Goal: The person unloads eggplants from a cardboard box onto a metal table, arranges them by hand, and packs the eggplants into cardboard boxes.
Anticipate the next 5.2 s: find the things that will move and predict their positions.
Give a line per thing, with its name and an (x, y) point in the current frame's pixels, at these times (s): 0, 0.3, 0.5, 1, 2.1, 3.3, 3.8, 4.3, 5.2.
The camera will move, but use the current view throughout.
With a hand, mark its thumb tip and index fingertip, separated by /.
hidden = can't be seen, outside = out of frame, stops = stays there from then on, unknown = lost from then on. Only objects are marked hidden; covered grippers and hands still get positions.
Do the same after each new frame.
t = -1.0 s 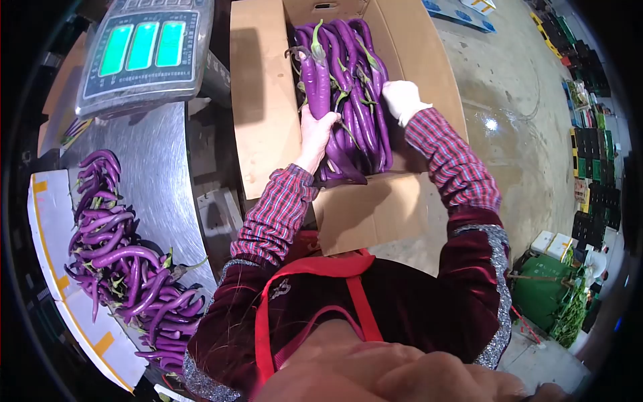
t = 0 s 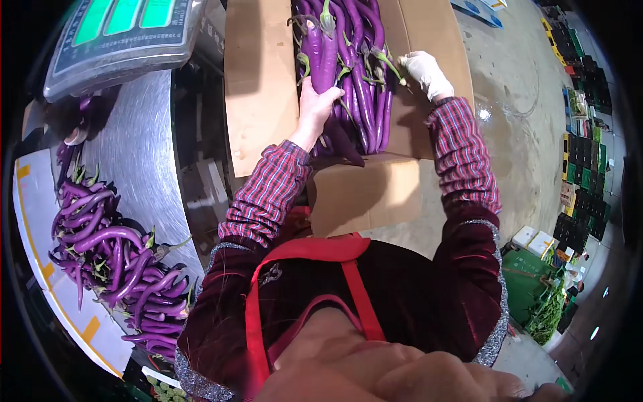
long purple eggplant: (315, 80) (328, 78) (343, 66) (327, 85) (368, 87) (338, 91) (303, 102) (297, 115) (287, 107)
purple eggplant with green stem: (329, 78) (339, 75) (364, 75) (366, 86) (389, 71) (372, 74) (370, 82) (374, 92) (380, 88)
left hand: (339, 90)/(327, 77) (354, 89)/(340, 75) (365, 70)/(356, 67) (326, 61)/(330, 66) (384, 86)/(382, 79) (357, 79)/(352, 75) (303, 83)/(304, 76) (291, 89)/(294, 83) (282, 93)/(288, 85)
right hand: (393, 68)/(396, 76) (377, 89)/(383, 79) (357, 112)/(360, 100) (374, 111)/(385, 104) (391, 102)/(405, 88) (375, 99)/(377, 98) (377, 110)/(380, 107) (367, 139)/(383, 110) (374, 119)/(396, 108)

